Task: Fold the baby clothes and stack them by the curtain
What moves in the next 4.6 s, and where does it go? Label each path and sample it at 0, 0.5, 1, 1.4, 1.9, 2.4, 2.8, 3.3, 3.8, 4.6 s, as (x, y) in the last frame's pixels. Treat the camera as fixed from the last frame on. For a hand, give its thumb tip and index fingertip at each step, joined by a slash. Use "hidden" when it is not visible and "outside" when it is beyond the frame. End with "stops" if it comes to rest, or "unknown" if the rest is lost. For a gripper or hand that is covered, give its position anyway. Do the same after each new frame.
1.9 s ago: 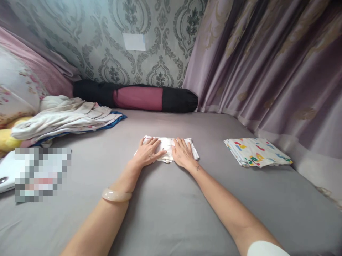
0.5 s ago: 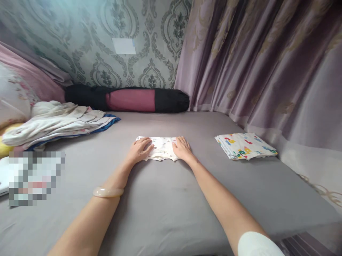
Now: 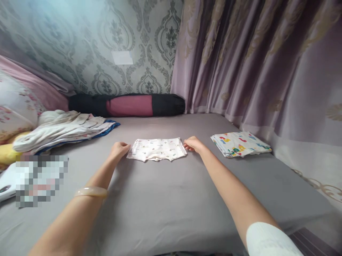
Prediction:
folded white baby garment with small print: (158, 149) (157, 149) (158, 149) (162, 146) (190, 141) (228, 138) (242, 137) (243, 140) (240, 142) (237, 142)
left hand: (129, 145)/(129, 148) (138, 147)/(132, 149) (139, 149)/(135, 148) (148, 139)/(143, 140) (180, 135)/(176, 135) (218, 134)/(212, 137) (232, 136)/(226, 139) (233, 139)/(227, 142) (230, 144)/(225, 149) (230, 148)/(229, 147)
right hand: (184, 143)/(184, 144) (176, 142)/(180, 145) (176, 147)/(179, 146) (181, 144)/(183, 144) (210, 136)/(209, 136) (246, 130)/(247, 132) (261, 132)/(260, 130) (263, 134)/(261, 132) (258, 139)/(258, 137) (251, 138)/(249, 139)

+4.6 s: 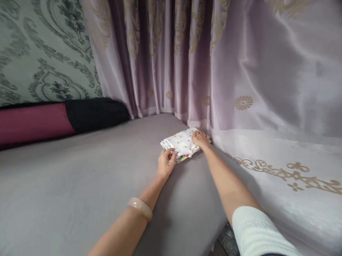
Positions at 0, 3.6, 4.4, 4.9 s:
folded white baby garment with small print: (183, 142) (157, 150) stops
right hand: (195, 133)/(194, 134) (82, 201)/(88, 186) stops

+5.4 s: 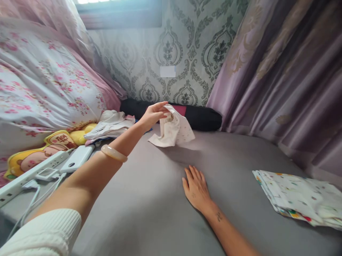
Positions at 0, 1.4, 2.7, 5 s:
white long-sleeved baby shirt with pastel print: (172, 130) (200, 145) (217, 164) (194, 140)
left hand: (167, 114)/(169, 103) (210, 128)/(201, 134) (196, 139)/(194, 140) unknown
right hand: (185, 178)/(185, 169) (199, 162)/(206, 151) (240, 155)/(235, 152) (230, 110)/(224, 109)

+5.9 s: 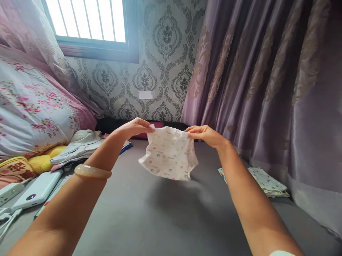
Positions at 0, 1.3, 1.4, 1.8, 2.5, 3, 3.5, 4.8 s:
white long-sleeved baby shirt with pastel print: (169, 154) (170, 153) (169, 153) (167, 149) (171, 154) (170, 148) (168, 151) (162, 194)
left hand: (157, 133)/(154, 132) (155, 126)/(152, 129) (153, 128)/(150, 130) (152, 129)/(151, 131) (155, 127)/(152, 129) (151, 122)/(151, 124) (147, 125)/(149, 122) (149, 154)/(148, 157)
right hand: (189, 136)/(187, 137) (186, 128)/(187, 132) (187, 132)/(187, 136) (189, 138)/(186, 140) (189, 133)/(188, 135) (189, 124)/(189, 126) (191, 128)/(192, 126) (181, 156)/(182, 157)

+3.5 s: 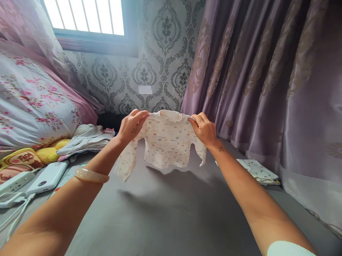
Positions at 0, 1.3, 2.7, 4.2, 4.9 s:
white long-sleeved baby shirt with pastel print: (167, 140) (162, 181) (164, 171) (166, 171) (164, 168)
left hand: (147, 117)/(149, 114) (150, 146)/(149, 149) (154, 143)/(153, 145) (164, 150)/(164, 148) (180, 156)/(182, 155)
right hand: (189, 120)/(191, 118) (180, 148)/(180, 149) (176, 146)/(177, 148) (185, 150)/(185, 150) (192, 179)/(196, 178)

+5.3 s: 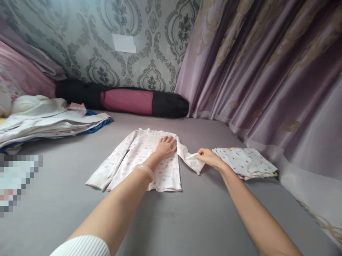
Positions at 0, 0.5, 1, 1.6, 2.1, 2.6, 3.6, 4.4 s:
left hand: (176, 147)/(177, 141) (178, 147)/(178, 140) (180, 148)/(178, 140) (180, 150)/(177, 141) (178, 147)/(177, 140) (174, 145)/(176, 140) (178, 189)/(178, 188) (163, 172)/(164, 169)
right hand: (196, 157)/(198, 158) (209, 141)/(207, 139) (211, 147)/(207, 148) (185, 140)/(183, 140) (188, 138)/(185, 136) (188, 147)/(189, 142) (184, 151)/(179, 150) (167, 154)/(165, 148)

